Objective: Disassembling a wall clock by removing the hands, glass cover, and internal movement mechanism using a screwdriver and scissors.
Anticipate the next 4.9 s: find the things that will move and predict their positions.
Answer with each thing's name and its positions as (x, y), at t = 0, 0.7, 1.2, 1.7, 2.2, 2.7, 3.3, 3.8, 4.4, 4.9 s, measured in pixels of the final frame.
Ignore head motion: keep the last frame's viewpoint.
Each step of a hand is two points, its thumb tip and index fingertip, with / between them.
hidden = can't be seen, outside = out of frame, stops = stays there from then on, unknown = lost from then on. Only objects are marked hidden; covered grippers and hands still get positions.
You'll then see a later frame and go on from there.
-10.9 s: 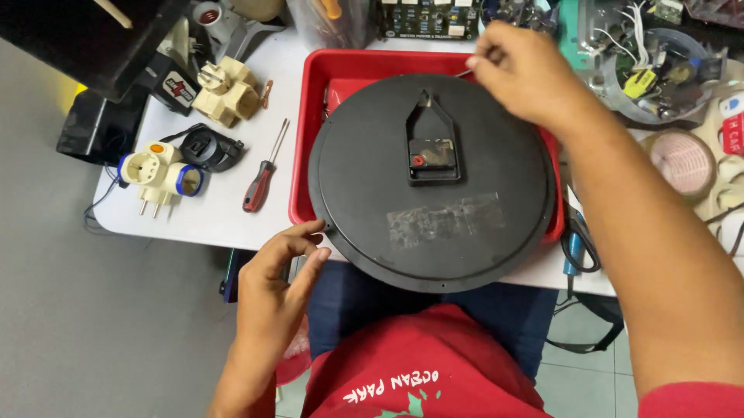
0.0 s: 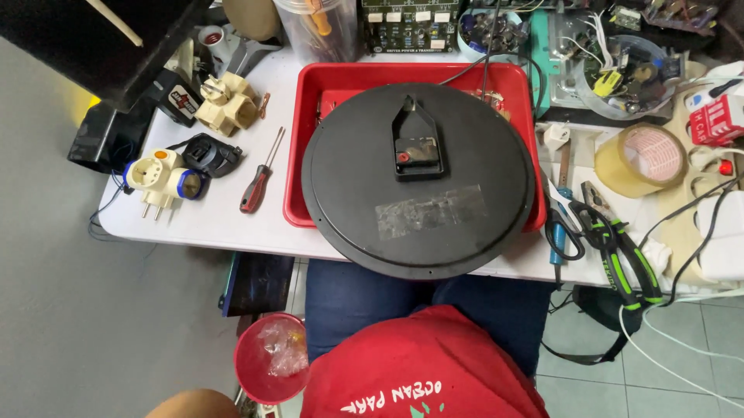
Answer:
round black wall clock: (418, 180) (418, 180) (418, 180) (418, 180) (418, 180) (418, 180) (415, 172) (414, 150) (416, 117) (413, 115)
thin screwdriver with red and black handle: hidden hidden hidden hidden hidden hidden hidden hidden (488, 198) (576, 245)

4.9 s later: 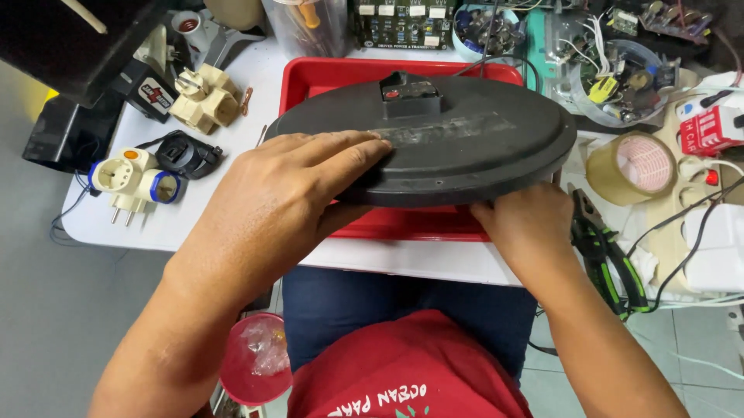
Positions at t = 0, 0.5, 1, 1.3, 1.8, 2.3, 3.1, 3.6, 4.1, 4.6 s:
round black wall clock: (422, 139) (415, 180) (410, 188) stops
thin screwdriver with red and black handle: (574, 263) (663, 314) (654, 301) (640, 294) (633, 273) (639, 276) (631, 296) (612, 288) (623, 252) (626, 242)
left hand: (377, 198)/(385, 145) (370, 256)/(394, 227) (358, 269)/(391, 247) (358, 271)/(392, 246) (303, 274)/(294, 260) (282, 270)/(276, 274) (281, 258)/(276, 269) (252, 157)/(256, 158) (311, 103)/(311, 110) (316, 97)/(318, 101)
right hand: (483, 203)/(502, 202) (652, 322)/(663, 305) (646, 309)/(660, 289) (635, 304)/(649, 282) (632, 288)/(626, 255) (624, 280)/(630, 255) (612, 276)/(602, 254) (582, 252)/(578, 238) (596, 224)/(589, 208) (600, 218)/(593, 199)

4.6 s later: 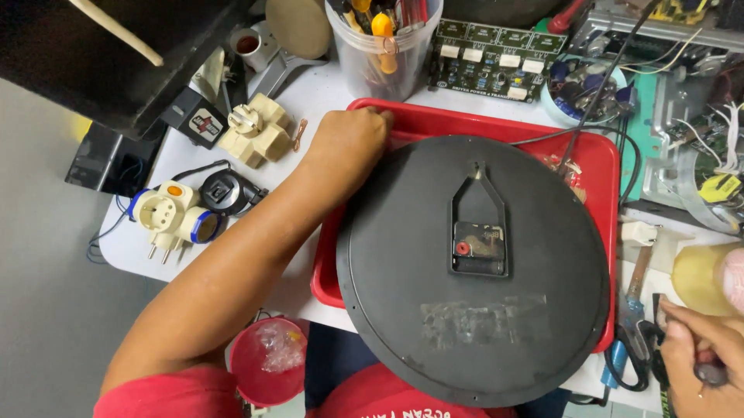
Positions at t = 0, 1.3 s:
thin screwdriver with red and black handle: (708, 369) (519, 264)
left hand: (371, 132)/(372, 137) (331, 354)/(328, 350)
right hand: (676, 327)/(671, 303) (481, 291)/(487, 213)

